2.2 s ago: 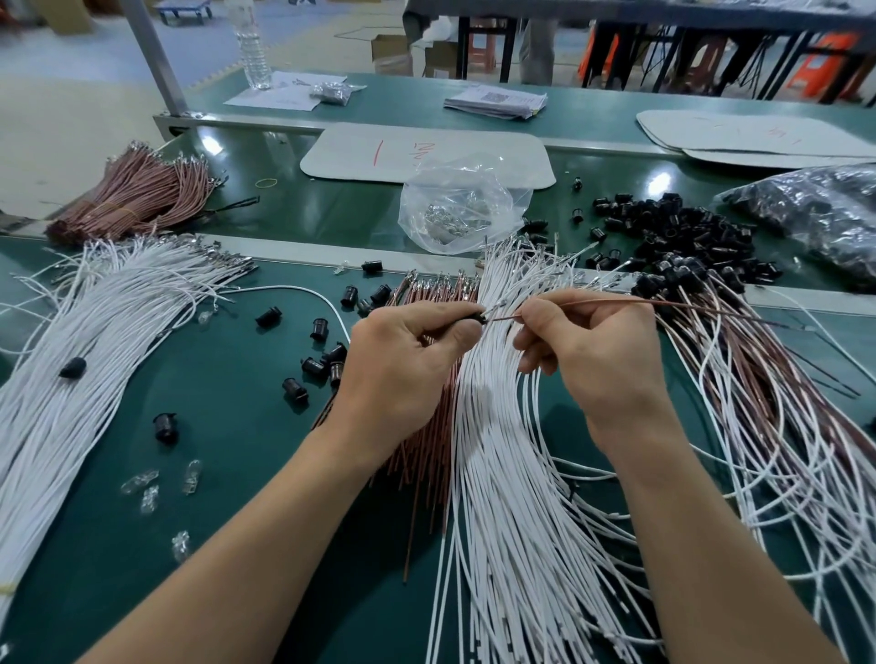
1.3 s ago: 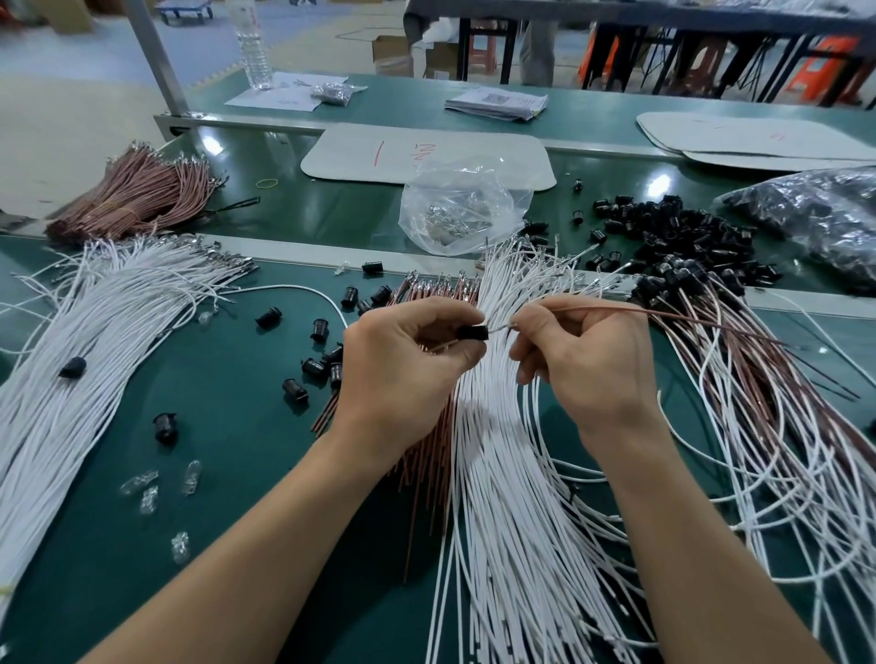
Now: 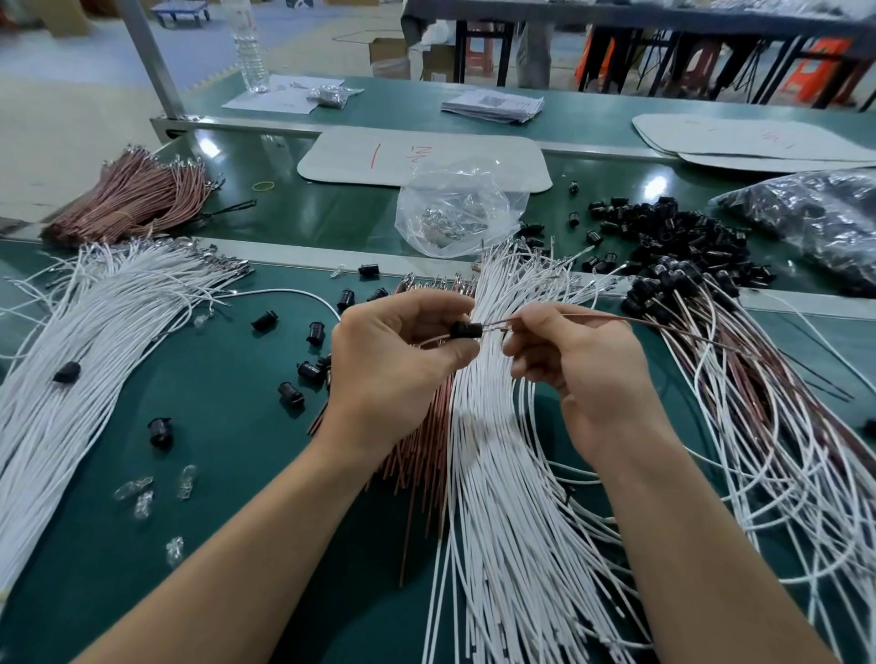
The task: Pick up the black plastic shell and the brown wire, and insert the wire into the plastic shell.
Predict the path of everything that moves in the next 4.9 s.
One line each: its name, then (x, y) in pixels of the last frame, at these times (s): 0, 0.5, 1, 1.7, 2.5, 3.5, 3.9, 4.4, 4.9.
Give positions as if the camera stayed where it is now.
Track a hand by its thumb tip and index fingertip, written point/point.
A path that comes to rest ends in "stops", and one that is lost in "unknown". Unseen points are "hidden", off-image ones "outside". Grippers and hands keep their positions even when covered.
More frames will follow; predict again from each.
brown wire: (637, 320) (644, 312) (644, 313) (634, 328) (621, 330) (639, 307) (639, 306) (641, 315) (607, 328)
white wire: (494, 327) (492, 333) (493, 337) (495, 336) (647, 431) (501, 340) (654, 401) (656, 401) (648, 430)
left hand: (482, 349)/(475, 297) (484, 345)/(471, 303) (484, 347)/(474, 309) (488, 350)/(477, 312) (493, 349)/(481, 318) (492, 352)/(487, 324) (491, 347)/(482, 321) (493, 355)/(484, 321) (479, 347)/(476, 314)
right hand: (523, 315)/(510, 329) (524, 308)/(517, 328) (521, 309)/(519, 322) (503, 321)/(499, 331) (489, 326)/(496, 339) (511, 321)/(508, 338) (499, 334)/(502, 339) (498, 335)/(499, 337) (476, 345)/(473, 343)

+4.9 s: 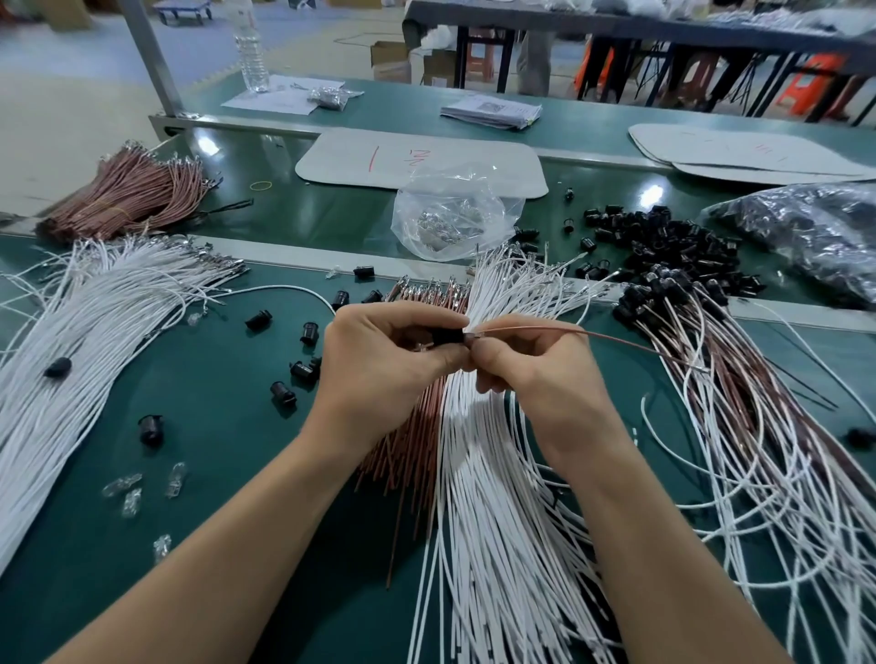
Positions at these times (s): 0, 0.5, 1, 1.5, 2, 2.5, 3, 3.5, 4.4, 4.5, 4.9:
black plastic shell: (448, 335) (479, 330) (567, 301) (544, 301) (521, 302) (495, 321) (469, 340) stops
brown wire: (595, 334) (607, 329) (528, 290) (494, 296) (461, 301) (469, 343) (526, 449) (527, 452) (522, 453) (520, 453) (521, 462)
white wire: (634, 435) (632, 433) (446, 316) (508, 413) (425, 460) (428, 480) (425, 483) (431, 475) (421, 486) (420, 485) (426, 500)
left hand: (470, 351)/(467, 317) (451, 332)/(462, 307) (401, 293)/(412, 289) (406, 322)/(425, 335) (438, 312)/(446, 292) (459, 325)/(463, 317) (456, 332)/(456, 311) (450, 338)/(452, 298) (448, 339)/(454, 327) (450, 341)/(457, 330) (459, 345)/(463, 336)
right hand: (468, 348)/(464, 346) (471, 341)/(477, 338) (562, 309)/(564, 315) (645, 290)/(655, 298) (520, 348)/(520, 306) (469, 355)/(471, 370) (471, 362)/(469, 357) (473, 361)/(480, 353) (456, 363)/(467, 351) (459, 353)/(459, 328) (461, 357)/(459, 344)

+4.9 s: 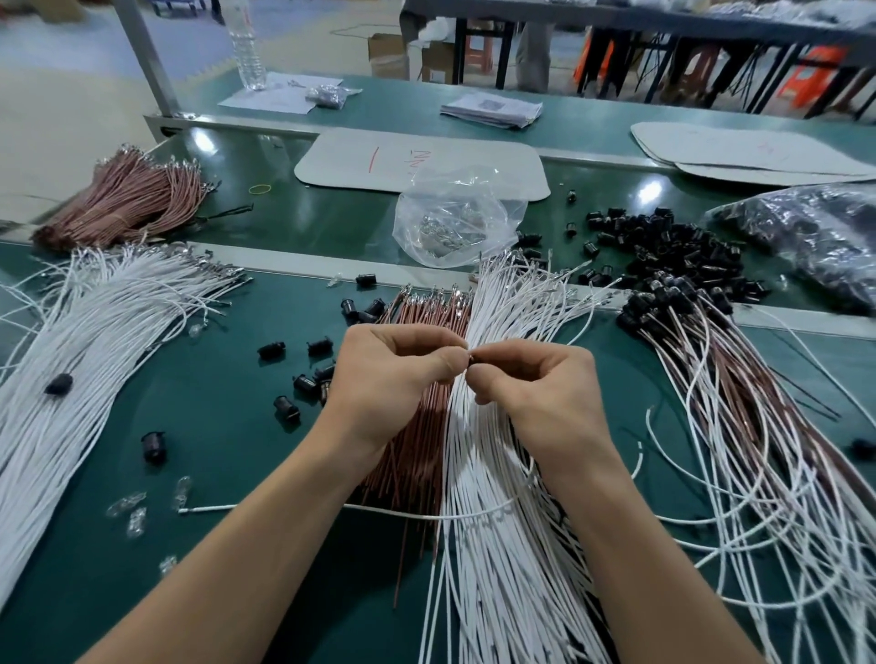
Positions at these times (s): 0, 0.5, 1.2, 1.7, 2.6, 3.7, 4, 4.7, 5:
black plastic shell: (471, 360) hidden hidden hidden (435, 363) (490, 416) (488, 424) stops
brown wire: (527, 479) (525, 465) (523, 455) (520, 456) (500, 433) (550, 512) (547, 521) stops
white wire: (431, 518) (430, 522) (431, 527) (431, 533) (413, 512) (415, 574) (419, 574) (412, 588) (409, 595)
small clear bulb: (334, 282) (334, 282) (334, 282) (334, 282) (334, 282) (490, 347) (488, 362) (493, 348) (492, 367)
left hand: (463, 358)/(468, 351) (472, 356)/(466, 343) (466, 357)/(468, 343) (464, 357)/(469, 348) (423, 323)/(422, 309) (487, 364)/(497, 372) (489, 375)/(497, 377) (489, 387)/(481, 359) (491, 386)/(484, 376)
right hand: (466, 371)/(463, 360) (469, 357)/(464, 354) (463, 361)/(464, 360) (465, 362)/(466, 361) (431, 262)/(417, 261) (493, 341)/(489, 327) (489, 370)/(490, 359) (500, 349)/(497, 339) (496, 367)/(491, 357)

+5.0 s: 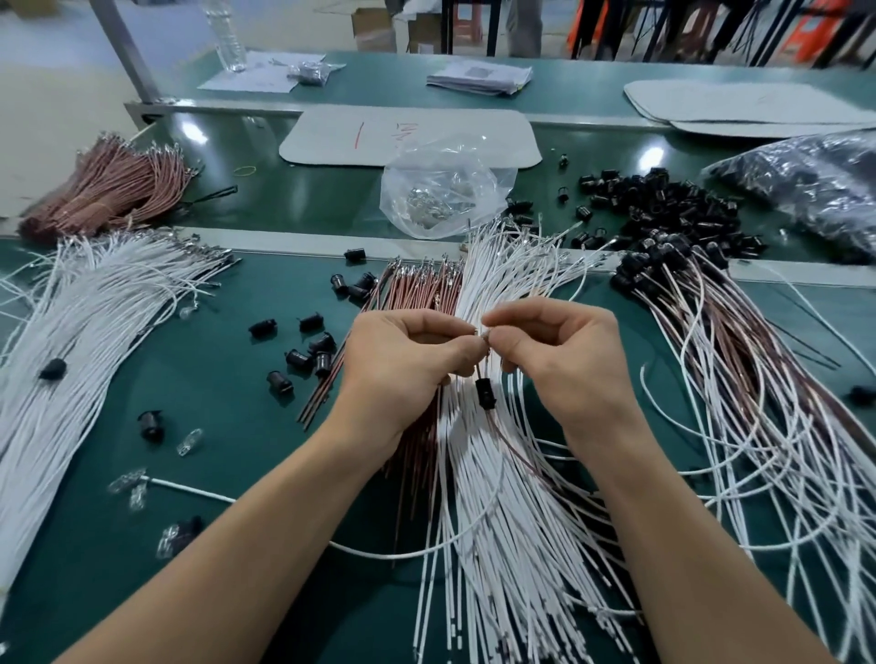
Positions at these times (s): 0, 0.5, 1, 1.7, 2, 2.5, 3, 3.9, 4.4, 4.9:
black plastic shell: (485, 393) (481, 396) (479, 404) (467, 384) (473, 389) (477, 384) (481, 387) (468, 420) (464, 422) (465, 414)
brown wire: (542, 479) (540, 479) (539, 485) (527, 466) (529, 470) (532, 470) (538, 472) (516, 513) (512, 514) (510, 506)
white wire: (411, 555) (405, 560) (402, 576) (395, 556) (397, 560) (386, 553) (380, 540) (356, 550) (351, 550) (346, 545)
small clear bulb: (483, 331) (482, 332) (481, 333) (463, 326) (470, 327) (468, 313) (467, 326) (477, 337) (477, 339) (469, 333)
left hand: (484, 351)/(476, 340) (489, 344)/(483, 332) (482, 354)/(486, 338) (466, 340)/(474, 331) (474, 342)/(483, 340) (472, 327)/(476, 321) (470, 339)/(471, 331) (478, 353)/(477, 343) (476, 355)/(479, 347) (473, 344)/(473, 336)
right hand: (488, 331)/(482, 320) (487, 332)/(481, 323) (479, 335)/(482, 324) (466, 361)/(465, 343) (464, 363)/(464, 347) (470, 361)/(479, 340) (471, 366)/(487, 341) (466, 362)/(482, 351) (468, 367)/(482, 355) (485, 359)/(479, 347)

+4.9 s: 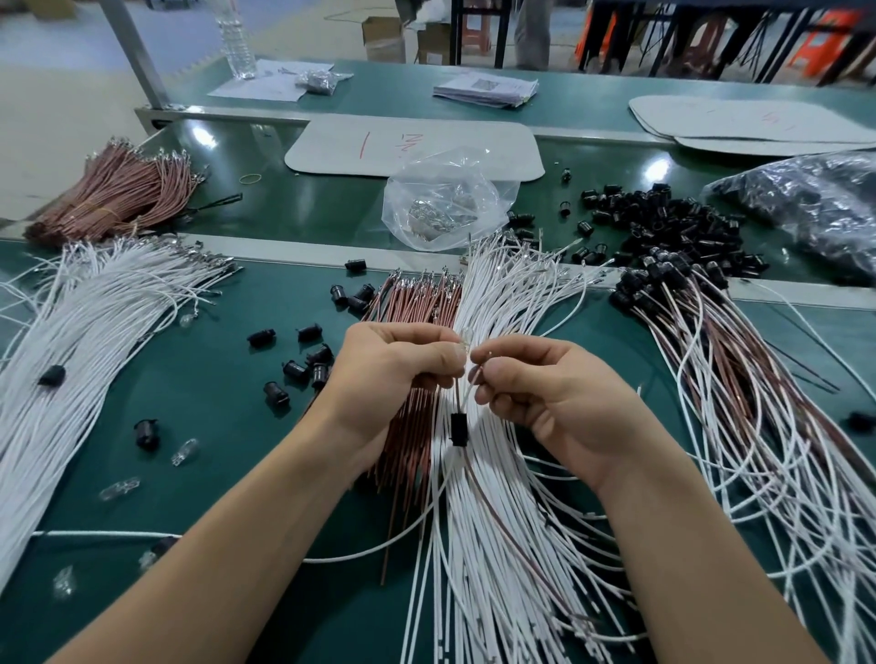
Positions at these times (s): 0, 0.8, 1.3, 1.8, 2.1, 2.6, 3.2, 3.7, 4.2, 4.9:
black plastic shell: (458, 429) (457, 433) (440, 449) (441, 451) (443, 444) (451, 432) (450, 447) (454, 446) (444, 452) (446, 449)
brown wire: (501, 523) (499, 524) (456, 553) (454, 558) (455, 549) (463, 539) (460, 552) (465, 553) (445, 561) (451, 564)
white wire: (335, 559) (339, 560) (332, 575) (332, 577) (333, 570) (332, 553) (334, 563) (336, 562) (328, 590) (330, 588)
small clear bulb: (464, 348) (469, 355) (464, 377) (470, 379) (471, 371) (472, 352) (472, 367) (481, 371) (478, 386) (489, 371)
left hand: (468, 359)/(468, 350) (459, 368)/(463, 360) (455, 389)/(462, 378) (465, 389)/(468, 380) (462, 382)/(468, 376) (470, 365)/(470, 360) (465, 382)/(469, 380) (473, 382)/(477, 380) (467, 403)/(474, 399) (477, 394)/(474, 335)
right hand: (480, 375)/(473, 362) (463, 373)/(464, 366) (462, 391)/(465, 391) (469, 388)/(468, 387) (467, 384)/(471, 381) (476, 360)/(472, 360) (477, 366)/(475, 371) (487, 374)/(483, 376) (477, 390)/(478, 397) (480, 389)/(472, 374)

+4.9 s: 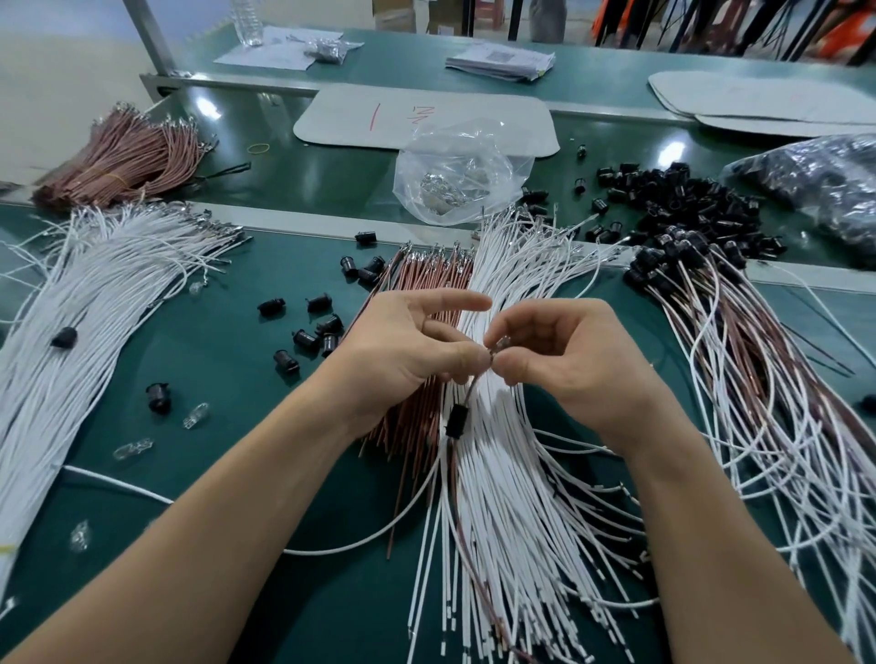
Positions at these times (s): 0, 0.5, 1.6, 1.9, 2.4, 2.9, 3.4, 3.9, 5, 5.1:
black plastic shell: (456, 420) (473, 326) (498, 321) (497, 327) (491, 336) (497, 333) (495, 328) hidden (756, 215) (731, 252)
brown wire: (458, 531) (503, 308) hidden hidden hidden hidden hidden hidden (819, 369) (790, 393)
white wire: (339, 550) (209, 453) (353, 471) (355, 473) (339, 480) (348, 484) (349, 477) (133, 554) outside (847, 511)
small clear bulb: (501, 344) (558, 288) (523, 310) (517, 320) (505, 329) hidden hidden hidden hidden hidden
left hand: (489, 367)/(486, 308) (480, 352)/(483, 317) (477, 315)/(495, 336) (485, 320)/(501, 336) (478, 325)/(491, 348) (489, 319)/(492, 346) (488, 322)/(493, 346) (501, 294)/(497, 328) (840, 492)/(856, 529) (745, 433)/(747, 424)
right hand: (492, 362)/(484, 346) (536, 301)/(544, 287) (501, 326)/(508, 308) (499, 336)/(503, 312) (494, 340)/(489, 318) (503, 336)/(486, 329) (505, 323)/(487, 317) (496, 301)/(479, 308) (770, 203)/(752, 219) (754, 254)/(745, 272)

